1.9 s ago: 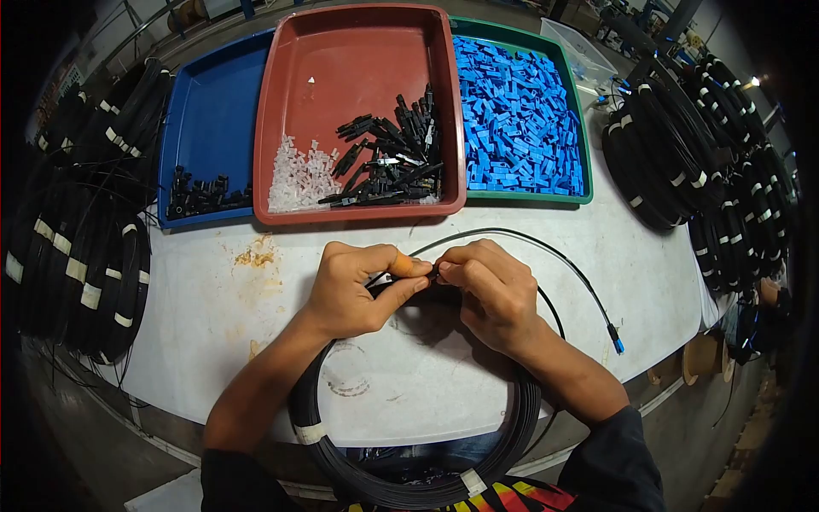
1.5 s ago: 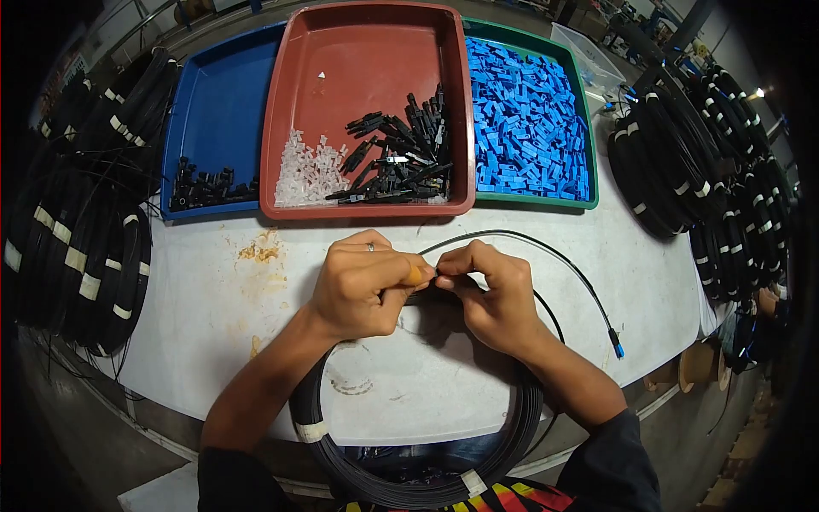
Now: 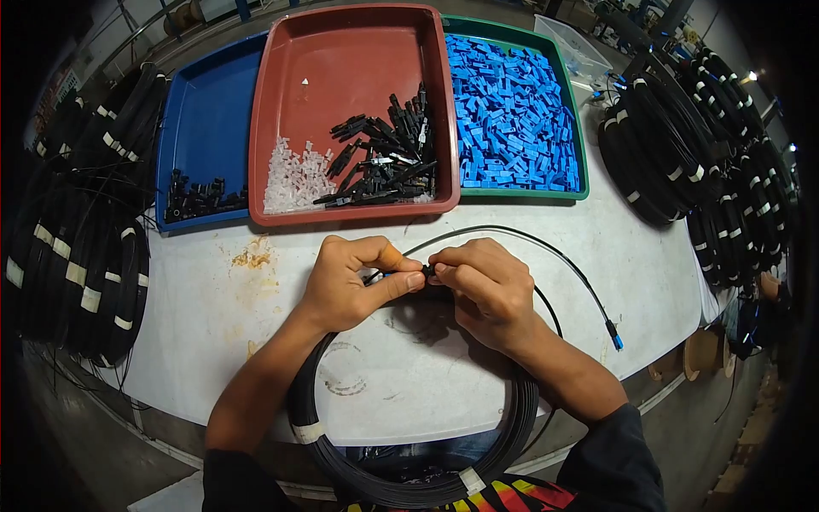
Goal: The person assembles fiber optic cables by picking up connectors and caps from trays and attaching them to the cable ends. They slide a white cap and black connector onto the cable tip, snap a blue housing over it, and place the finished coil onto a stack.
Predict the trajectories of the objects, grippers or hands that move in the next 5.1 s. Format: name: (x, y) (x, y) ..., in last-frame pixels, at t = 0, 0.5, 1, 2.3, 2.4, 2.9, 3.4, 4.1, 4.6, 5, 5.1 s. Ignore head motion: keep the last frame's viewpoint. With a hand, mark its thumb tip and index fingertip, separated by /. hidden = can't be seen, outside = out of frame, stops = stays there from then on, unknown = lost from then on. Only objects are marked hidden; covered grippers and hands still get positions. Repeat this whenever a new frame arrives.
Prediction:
left hand: (416, 284)/(412, 273) (420, 283)/(409, 291) (415, 281)/(407, 272) (416, 282)/(408, 279) (414, 281)/(408, 280) (411, 285)/(406, 276) (413, 277)/(405, 286) (417, 274)/(409, 273) (413, 277)/(406, 286) (414, 278)/(408, 275) (414, 278)/(408, 279)

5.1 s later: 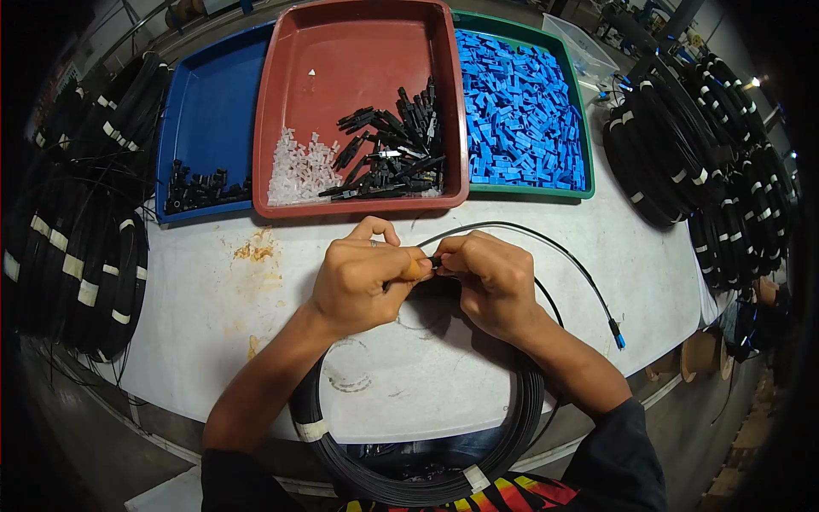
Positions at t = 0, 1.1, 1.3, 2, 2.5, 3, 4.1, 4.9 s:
black cable coil with blue connectors: (417, 390) (412, 393) (407, 401) (365, 423) outside (439, 425) (464, 411) (451, 400)
left hand: (423, 274)/(418, 274) (302, 457)/(280, 437) (324, 473)/(279, 430) (293, 505)/(216, 452) outside outside (418, 272)/(461, 218) (358, 276)/(395, 265)
right hand: (458, 271)/(449, 265) (447, 293)/(460, 230) (461, 288)/(477, 230) (499, 334)/(523, 235) (499, 361)/(637, 303) (598, 344)/(610, 312) (571, 272)/(563, 265) (573, 223)/(594, 203)

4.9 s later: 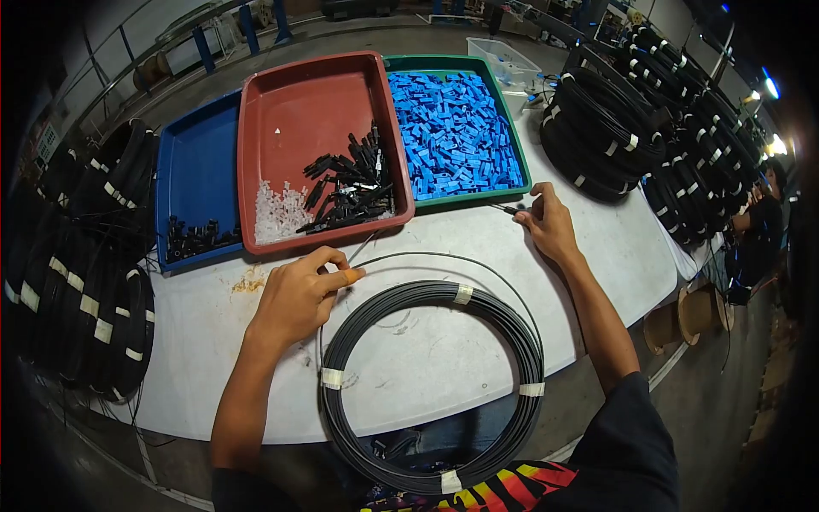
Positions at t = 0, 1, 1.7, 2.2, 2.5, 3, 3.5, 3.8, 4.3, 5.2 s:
black cable coil with blue connectors: (433, 387) (434, 385) (500, 307) (625, 113) (615, 113) (609, 115) (614, 115) (612, 116) (609, 120) (606, 113)
left hand: (333, 287)/(360, 273) (375, 398)/(323, 340) (395, 336)/(366, 262) (581, 65)/(571, 36) (576, 69)/(570, 49) (573, 73)/(566, 55) (580, 73)/(563, 56) (579, 72)/(567, 61) (577, 74)/(559, 64) (72, 249)/(77, 244)
right hand: (517, 216)/(533, 194) (521, 371)/(536, 356) (598, 312)/(611, 279) (681, 137)/(687, 129) (664, 132)/(670, 127) (660, 131)/(666, 126) (661, 129)/(674, 131) (661, 137)/(669, 135) (660, 145)/(668, 143) (151, 187)/(155, 178)

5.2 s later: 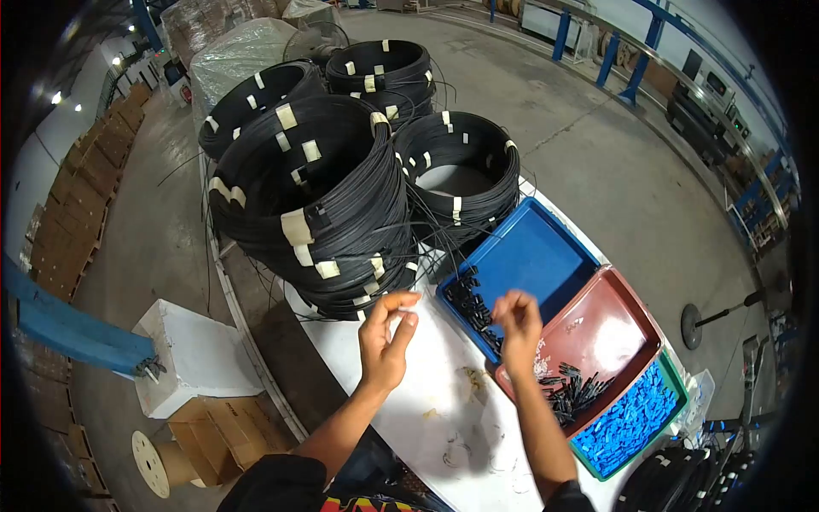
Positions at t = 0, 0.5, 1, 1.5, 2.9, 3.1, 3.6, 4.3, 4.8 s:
black cable coil with bare ends: (457, 164) (456, 160) (471, 160) (556, 340) (461, 490) (459, 489) (460, 485) (458, 487) (458, 497)
left hand: (421, 316)/(421, 298) (452, 190)/(414, 197) (457, 207)/(420, 196) (494, 348)/(491, 328) (422, 449)/(435, 430) (429, 430)/(434, 409) (428, 413)/(433, 411) (441, 425)/(472, 410) (447, 432)/(467, 424)
right hand: (500, 306)/(507, 300) (497, 161)/(530, 163) (509, 180)/(533, 151) (575, 353)/(636, 335) (509, 484)/(532, 476) (527, 452)/(544, 444) (553, 436)/(553, 435) (550, 406)/(556, 407) (586, 425)/(589, 423)

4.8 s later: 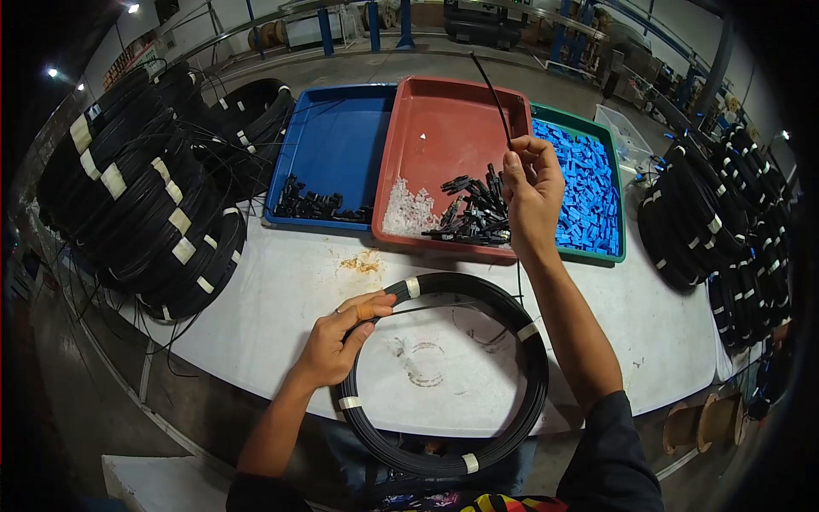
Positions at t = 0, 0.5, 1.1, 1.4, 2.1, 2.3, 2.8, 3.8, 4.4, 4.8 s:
black cable coil with bare ends: (443, 374) (442, 371) (448, 374) (430, 348) (423, 340) (419, 338) (421, 340) (457, 366) (466, 359) (463, 359)
small black connector cap: hidden hidden hidden hidden hidden hidden hidden (398, 199) (463, 243) (470, 254)
left hand: (374, 336)/(385, 303) (378, 333)/(395, 286) (458, 308)/(483, 284) (417, 293)/(427, 262) (307, 208)/(313, 199) (311, 201)/(320, 191) (311, 198)/(317, 189) (409, 208)/(411, 197) (459, 251)/(456, 238) (467, 263)/(466, 250)
right hand: (503, 153)/(505, 149) (424, 169)/(427, 166) (448, 222)/(452, 224) (448, 242)/(453, 245) (440, 258)/(444, 255) (436, 262)/(437, 258) (435, 267)/(434, 261) (476, 258)/(474, 251) (501, 261)/(504, 260) (499, 263)/(503, 262)

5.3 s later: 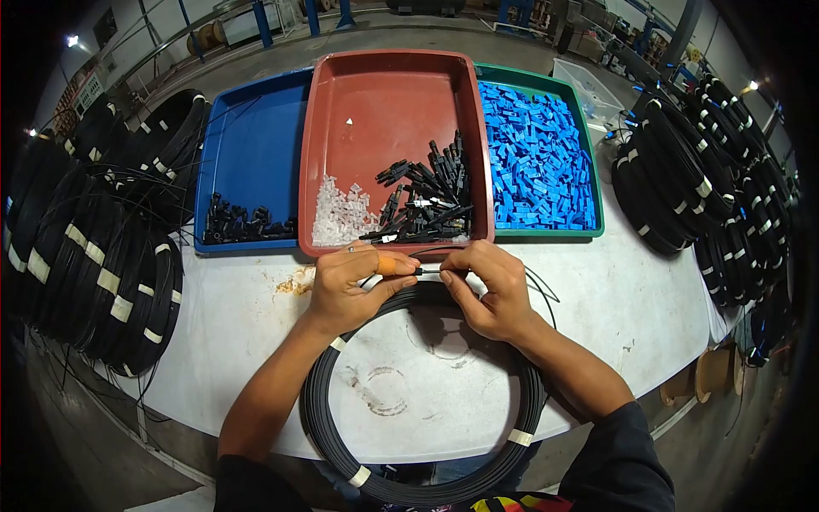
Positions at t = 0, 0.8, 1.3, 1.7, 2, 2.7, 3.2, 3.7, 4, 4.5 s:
small black connector cap: (417, 271) (417, 271) (422, 281) (423, 287) (423, 285) (429, 287) (429, 287) (430, 283) (427, 280) (432, 267)
left hand: (413, 283)/(408, 271) (413, 283)/(405, 271) (417, 292)/(411, 281) (417, 300)/(412, 295) (417, 299)/(409, 293) (422, 301)/(412, 298) (425, 303)/(420, 297) (417, 292)/(418, 282) (417, 288)/(413, 280) (406, 272)/(403, 249)
right hand: (445, 274)/(450, 271) (447, 289)/(429, 268) (438, 287)/(436, 279) (435, 292)/(436, 282) (439, 292)/(434, 282) (442, 292)/(438, 286) (435, 295)/(434, 281) (424, 297)/(434, 271) (425, 293)/(429, 267) (443, 273)/(441, 263)

